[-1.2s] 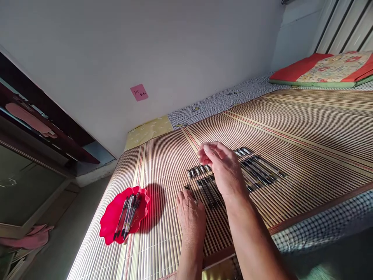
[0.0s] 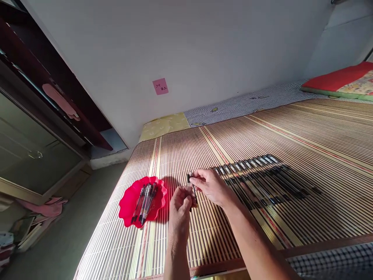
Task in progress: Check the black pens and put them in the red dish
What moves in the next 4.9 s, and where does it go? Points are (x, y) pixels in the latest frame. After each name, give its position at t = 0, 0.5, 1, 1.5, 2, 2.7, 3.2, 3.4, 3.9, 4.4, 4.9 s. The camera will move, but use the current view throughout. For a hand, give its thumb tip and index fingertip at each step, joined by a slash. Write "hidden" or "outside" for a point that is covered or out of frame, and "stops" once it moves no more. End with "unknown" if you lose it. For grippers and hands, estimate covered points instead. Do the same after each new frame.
black pen with clear barrel: (188, 187) (185, 192) (182, 194) (178, 195) (187, 191) (189, 191) stops
thin black pen refill: (194, 189) (204, 167) (195, 179) (195, 182) (204, 171) (207, 168) (210, 167) (213, 165) (211, 166) (210, 168) hidden
left hand: (194, 192)/(191, 192) (185, 187)/(192, 184) (192, 192)/(195, 194) (193, 192)/(193, 197) (186, 187)/(195, 182) (190, 188)/(198, 183) (192, 192)/(197, 185) (194, 193)/(198, 188) (191, 190)/(197, 185) (194, 192)/(199, 187) (191, 190)/(199, 185)
right hand: (189, 178)/(193, 183) (205, 157)/(206, 160) (191, 169)/(195, 174) (194, 167)/(193, 173) (215, 152)/(212, 157) (214, 153)/(213, 158) (218, 152)/(216, 155) (219, 151)/(217, 155) (217, 155)/(212, 157) (213, 157)/(210, 161) (200, 166)/(194, 170)

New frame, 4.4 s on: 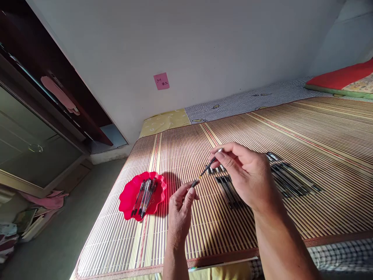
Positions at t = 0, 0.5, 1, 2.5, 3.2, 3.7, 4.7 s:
black pen with clear barrel: (192, 187) (192, 187) (195, 192) (193, 194) (193, 192) (181, 183) (180, 183)
clear and black pen cap: (210, 170) (210, 170) (210, 170) (210, 170) (210, 170) (210, 170) (196, 179)
left hand: (194, 187)/(198, 182) (191, 185)/(199, 181) (194, 186)/(204, 185) (194, 186)/(203, 188) (195, 186)/(200, 191) (183, 182)/(186, 186) (182, 182)/(186, 183)
right hand: (215, 151)/(211, 156) (201, 161)/(194, 165) (190, 174)/(194, 179) (191, 171)/(192, 177) (189, 173)/(192, 178) (204, 159)/(197, 163) (196, 177)/(194, 178)

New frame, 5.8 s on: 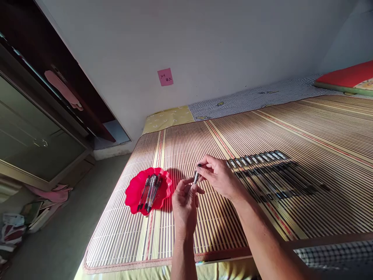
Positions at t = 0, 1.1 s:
black pen with clear barrel: (194, 185) (149, 190)
left hand: (197, 182)/(194, 180) (156, 193)/(151, 193)

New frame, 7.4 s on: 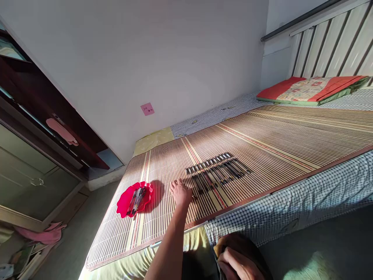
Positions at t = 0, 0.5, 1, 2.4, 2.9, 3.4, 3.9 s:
black pen with clear barrel: (190, 193) (178, 199) (169, 192) (165, 181) (167, 180) (171, 181) (172, 181)
thin black pen refill: hidden hidden (179, 190) (170, 177) (181, 163) stops
left hand: (188, 189)/(182, 179) (173, 191)/(169, 180) (171, 188)/(169, 192) (173, 180)/(175, 187) (166, 179)/(172, 176) (171, 179)/(176, 177) (173, 180)/(178, 179)

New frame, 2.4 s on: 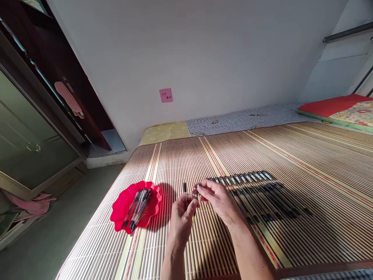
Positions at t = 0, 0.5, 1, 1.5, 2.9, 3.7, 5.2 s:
black pen with clear barrel: (185, 194) (187, 194) (193, 196) (196, 198) (202, 203) (204, 206) (180, 192)
thin black pen refill: (196, 192) (220, 177) (219, 176) (223, 177) hidden hidden hidden
left hand: (199, 198)/(197, 206) (188, 192)/(193, 188) (195, 195)/(200, 191) (200, 198)/(203, 196) (205, 199)/(213, 201) (205, 199)/(215, 204) (183, 190)/(187, 191)
right hand: (194, 185)/(195, 191) (233, 168)/(229, 170) (231, 168)/(228, 169) (231, 169)/(227, 170) (203, 186)/(202, 189) (204, 185)/(203, 189) (211, 188)/(205, 182)

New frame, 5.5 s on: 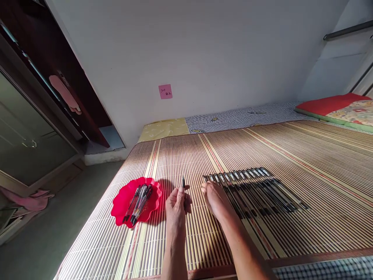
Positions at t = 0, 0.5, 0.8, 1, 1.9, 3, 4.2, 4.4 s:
black pen with clear barrel: (184, 190) (186, 189) (188, 190) (189, 191) (195, 192) (144, 197) hidden hidden
clear and black pen cap: (206, 180) (204, 181) (198, 191) (197, 187) (199, 180) hidden hidden hidden
black pen with clear barrel: hidden hidden hidden hidden hidden hidden (223, 202) (209, 202)
left hand: (184, 185)/(190, 188) (188, 185)/(192, 189) (189, 186)/(193, 191) (191, 187)/(195, 192) (197, 189)/(199, 195) (143, 199)/(144, 190) (178, 187)/(177, 187) (180, 189)/(180, 189)
right hand: (205, 189)/(201, 191) (204, 186)/(201, 187) (199, 193)/(197, 199) (196, 188)/(194, 190) (198, 176)/(195, 174) (194, 182)/(195, 175) (223, 197)/(217, 199) (224, 192)/(214, 191)

